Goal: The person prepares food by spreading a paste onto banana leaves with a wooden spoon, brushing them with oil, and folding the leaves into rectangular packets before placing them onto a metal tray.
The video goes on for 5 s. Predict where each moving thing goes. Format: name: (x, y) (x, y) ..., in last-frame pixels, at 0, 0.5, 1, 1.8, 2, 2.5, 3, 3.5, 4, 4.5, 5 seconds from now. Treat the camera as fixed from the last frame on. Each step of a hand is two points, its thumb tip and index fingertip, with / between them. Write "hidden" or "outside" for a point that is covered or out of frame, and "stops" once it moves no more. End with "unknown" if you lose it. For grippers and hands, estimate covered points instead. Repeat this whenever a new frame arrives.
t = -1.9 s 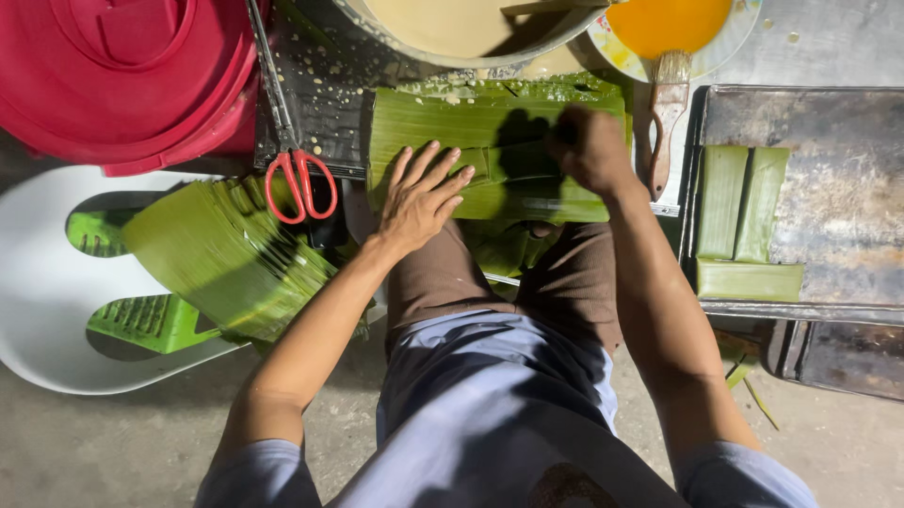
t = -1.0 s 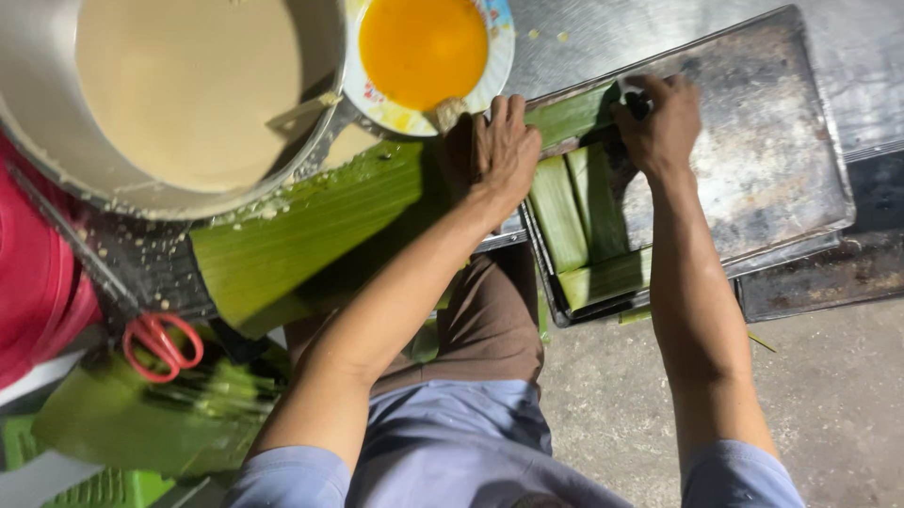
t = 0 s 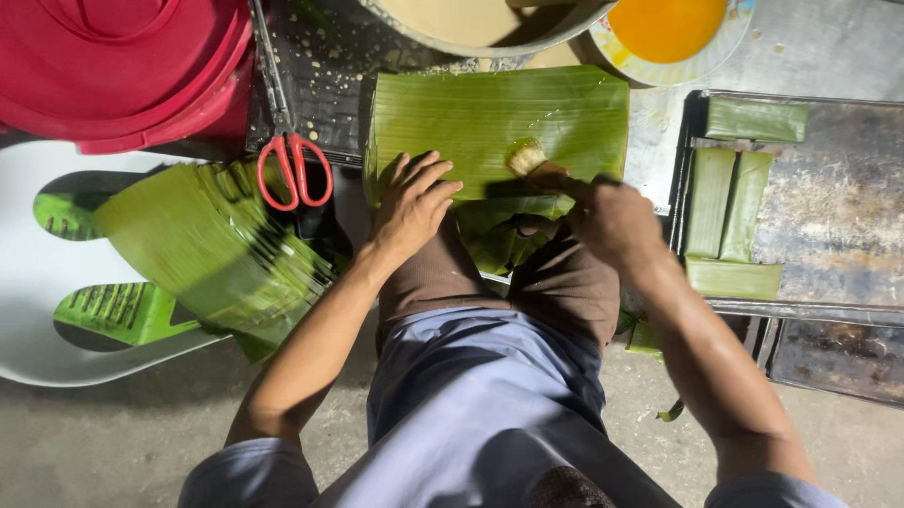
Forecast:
wooden-handled pastry brush: (554, 176) (682, 117) stops
wooden batter spoon: (551, 3) (551, 3) (545, 2) (520, 89) (526, 149) (547, 67) (591, 37) stops
banana leaf packet: (497, 134) (497, 134) (497, 146) (507, 146) (501, 126) (505, 147) (500, 153) (499, 162) (511, 165) (541, 196) (536, 179)
left hand: (449, 207)/(458, 186) (445, 200)/(452, 190) (447, 201)/(447, 195) (453, 198)/(448, 191) (446, 189)/(444, 180) (446, 164)/(445, 152) (444, 141)/(452, 99) (451, 174)/(452, 165) (440, 176)/(438, 164) (510, 169)/(510, 146) (485, 205)/(500, 177)
right hand: (577, 202)/(558, 175) (684, 152)/(685, 128) outside (590, 73)/(577, 71) (580, 155)/(568, 149) (609, 110)/(598, 92) (546, 133)/(546, 112) (554, 178)/(542, 157) (546, 199)/(560, 152) (585, 217)/(598, 177) (629, 165)/(640, 161)

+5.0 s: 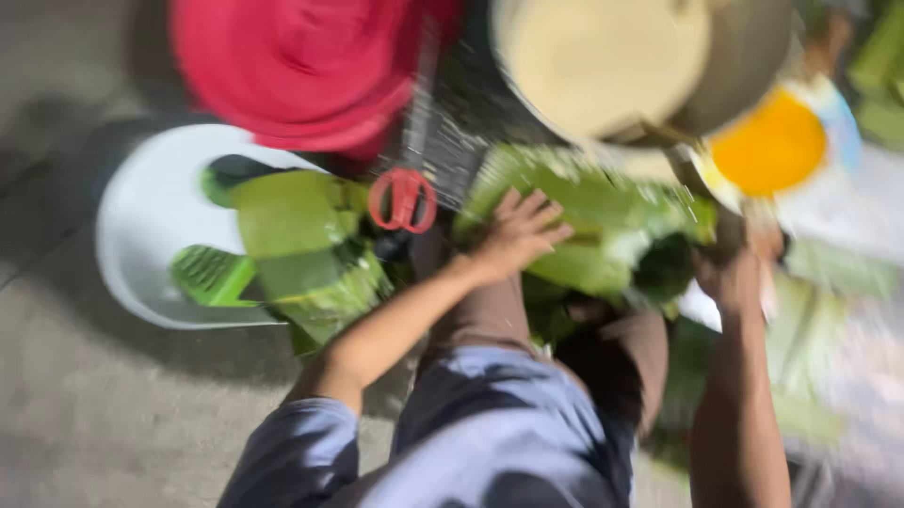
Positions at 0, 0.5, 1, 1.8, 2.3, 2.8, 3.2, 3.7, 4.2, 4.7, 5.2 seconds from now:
wooden-handled pastry brush: (763, 240) (763, 240) (763, 240) (775, 210) (593, 248) (677, 242) (755, 236) stops
wooden batter spoon: (667, 134) (667, 134) (667, 134) (667, 134) (667, 134) (654, 115) (637, 123) (616, 133) (614, 235) (627, 109) (650, 127)
banana leaf packet: (600, 233) (575, 226) (871, 339) (846, 349) stops
left hand: (545, 252)/(565, 230) (547, 220)/(559, 212) (620, 258)/(624, 222) (531, 256)/(545, 233) (522, 244)/(533, 237) (521, 245)/(525, 237) (518, 248)/(527, 237) (527, 247)/(528, 237) (523, 247)/(526, 240) (527, 210)/(535, 186) (533, 210)/(537, 184)
right hand: (690, 249)/(702, 248) (592, 245)/(607, 212) (865, 342)/(896, 356) (793, 245)/(787, 232) (619, 263)/(622, 270) (708, 123)/(707, 106) unknown

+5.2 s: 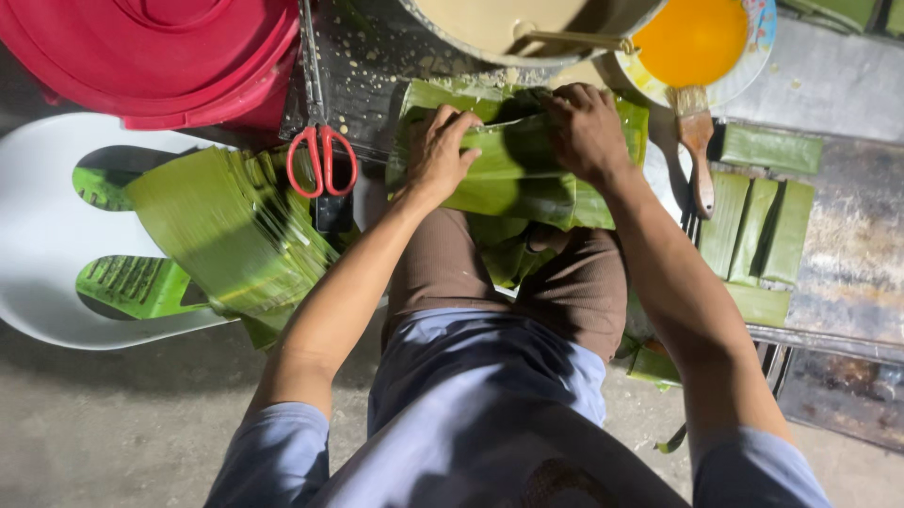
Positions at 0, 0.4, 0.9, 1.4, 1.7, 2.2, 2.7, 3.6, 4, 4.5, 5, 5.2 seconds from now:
red-handled scissor tongs: (315, 110) (315, 110) (315, 110) (315, 110) (315, 110) (315, 110) (315, 110) (315, 110) (312, 109) (710, 306) (733, 465) (694, 438)
banana leaf packet: (516, 144) (509, 157) (517, 160) (536, 168) (520, 165) (716, 228) (817, 268) stops
left hand: (477, 154)/(475, 125) (476, 173)/(471, 167) (464, 142)/(468, 120) (481, 210)/(490, 164) (480, 190)/(496, 170) (717, 189)/(737, 168) (779, 241)/(798, 225) (356, 168)/(289, 132) (347, 162)/(272, 115) (656, 407)/(692, 326) outside/(787, 457) (702, 442)/(730, 384)
right hand: (552, 133)/(544, 95) (553, 187)/(555, 144) (539, 201)/(563, 153) (591, 160)/(616, 129) (553, 193)/(569, 159) (760, 287)/(774, 264) (837, 352)/outside (643, 232)/(682, 213) (647, 276)/(670, 257) (677, 417)/(694, 375) (703, 454)/(688, 457) (668, 430)/(656, 437)

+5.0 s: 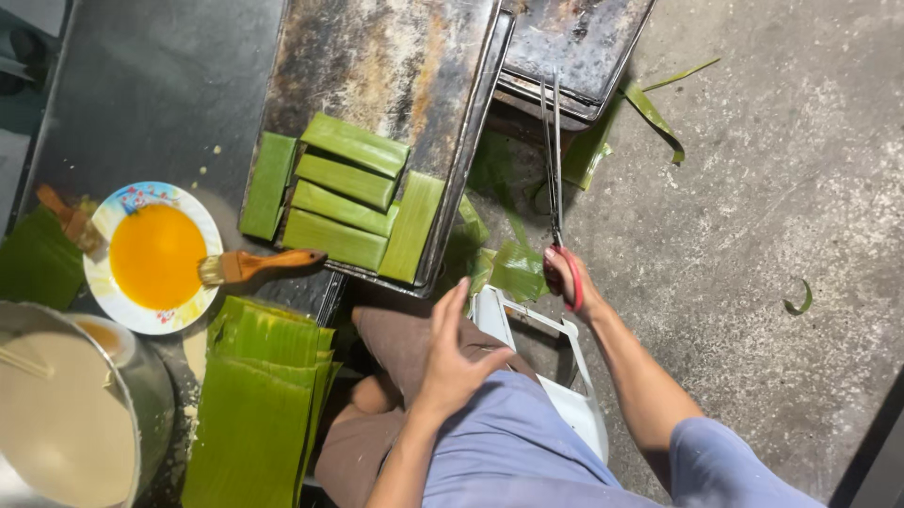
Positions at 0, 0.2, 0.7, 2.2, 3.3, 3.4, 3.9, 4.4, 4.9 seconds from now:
red-handled scissor tongs: (557, 226) (562, 218) (569, 207) (635, 270) (181, 151) (173, 146) (150, 153) (118, 233) (153, 406)
dark metal baking tray: (576, 49) (576, 49) (576, 49) (626, 66) outside outside outside outside outside
left hand: (513, 353)/(464, 278) (454, 346)/(410, 300) (395, 357)/(353, 331) (344, 423)/(308, 391) (262, 481)/(223, 479) (255, 472)/(213, 469) (271, 469)/(227, 465) (259, 462)/(215, 465) (201, 505)/(183, 490)
right hand: (546, 253)/(552, 264) (553, 242)/(560, 254) (554, 235)/(555, 241) (620, 310)/(632, 326) (203, 172)/(216, 178) (198, 169)/(214, 178) (160, 170)/(182, 184) (159, 231)/(176, 244) (220, 432)/(240, 421)

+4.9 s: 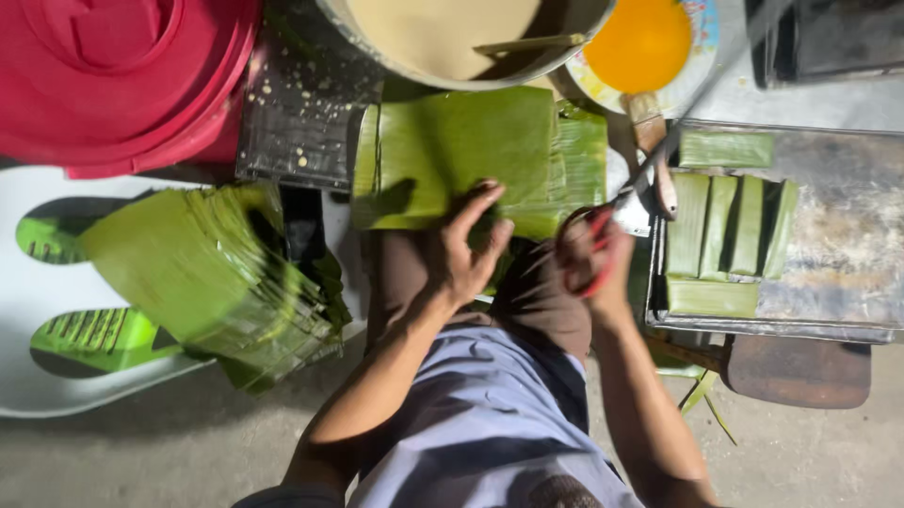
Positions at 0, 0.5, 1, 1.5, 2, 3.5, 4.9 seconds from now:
wooden-handled pastry brush: (651, 141) (664, 112) (583, 143) (633, 121) hidden (654, 141) (654, 141)
wooden batter spoon: (530, 45) (530, 45) (530, 45) (530, 45) (513, 39) (521, 176) (539, 44)
red-handled scissor tongs: (643, 176) (304, 129) (306, 144) stops
banana leaf packet: (463, 155) (463, 155) (470, 153) (468, 147) (476, 153) (476, 144) (488, 163)
left hand: (503, 220)/(489, 181) (316, 121)/(290, 100) (430, 211)/(426, 182) (430, 201)/(436, 191) (435, 212)/(434, 203) (443, 223)/(443, 214) (442, 171)/(434, 120)
right hand: (572, 221)/(568, 230) (644, 154)/(667, 132) (606, 189)/(587, 159) (633, 162)/(631, 138) (537, 24)/(534, 21) (574, 195)/(558, 177) (532, 144)/(530, 116)

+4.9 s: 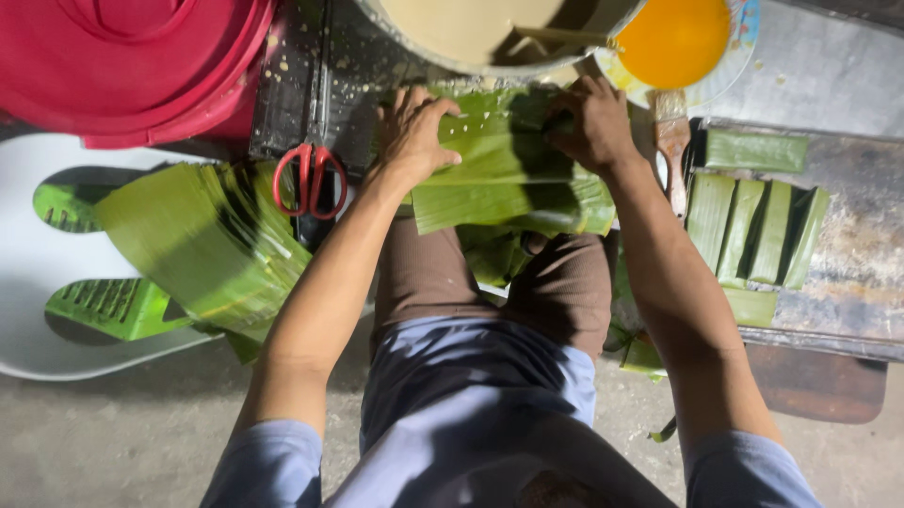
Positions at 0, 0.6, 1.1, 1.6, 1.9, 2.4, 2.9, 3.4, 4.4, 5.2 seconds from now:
wooden-handled pastry brush: (672, 144) (672, 144) (672, 144) (672, 144) (672, 144) (672, 144) (719, 135) (581, 151) hidden (661, 133)
wooden batter spoon: (565, 37) (565, 37) (565, 37) (565, 37) (565, 37) (565, 37) (565, 37) (565, 37) (532, 23) (496, 97)
banana leaf packet: (506, 155) (504, 154) (510, 163) (518, 173) (536, 188) (870, 265) (881, 241) (881, 241) (881, 241) hidden
flat banana leaf sheet: hidden hidden hidden hidden hidden (572, 156) (572, 156) (499, 142) (489, 156) (484, 151)
left hand: (458, 161)/(453, 108) (453, 156)/(446, 147) (468, 143)/(450, 114) (464, 202)/(477, 178) (484, 149)/(480, 143) (835, 214)/(841, 222) (506, 236)/(508, 218) (448, 216)/(454, 199) (445, 213)/(446, 201) (444, 210)/(443, 201)
right hand: (552, 138)/(552, 109) (548, 189)/(566, 141) (550, 181)/(564, 145) (556, 167)/(572, 147) (581, 217)/(587, 187) (860, 308)/(890, 307) (708, 195)/(728, 143) (608, 185)/(595, 170) (564, 0)/outside (574, 78)/(557, 73)

